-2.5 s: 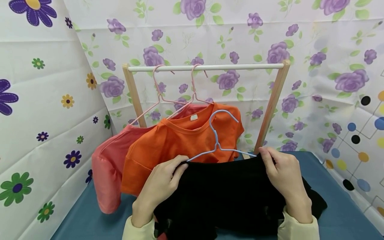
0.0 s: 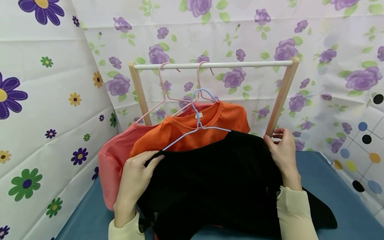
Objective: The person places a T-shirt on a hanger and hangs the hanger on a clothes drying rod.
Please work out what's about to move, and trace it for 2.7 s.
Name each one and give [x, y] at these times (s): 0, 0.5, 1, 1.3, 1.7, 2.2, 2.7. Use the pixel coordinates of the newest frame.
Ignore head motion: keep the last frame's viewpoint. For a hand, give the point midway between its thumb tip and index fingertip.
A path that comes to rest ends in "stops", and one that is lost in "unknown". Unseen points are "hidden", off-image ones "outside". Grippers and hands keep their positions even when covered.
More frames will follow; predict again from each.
black T-shirt: [213, 183] [213, 180] [216, 174] [218, 165] [220, 157] [222, 158] [224, 164]
light blue hanger: [199, 125] [196, 123] [201, 113] [209, 99] [213, 86] [218, 89] [223, 96]
left hand: [161, 155] [160, 153] [166, 147] [171, 130] [177, 116] [184, 116] [188, 121]

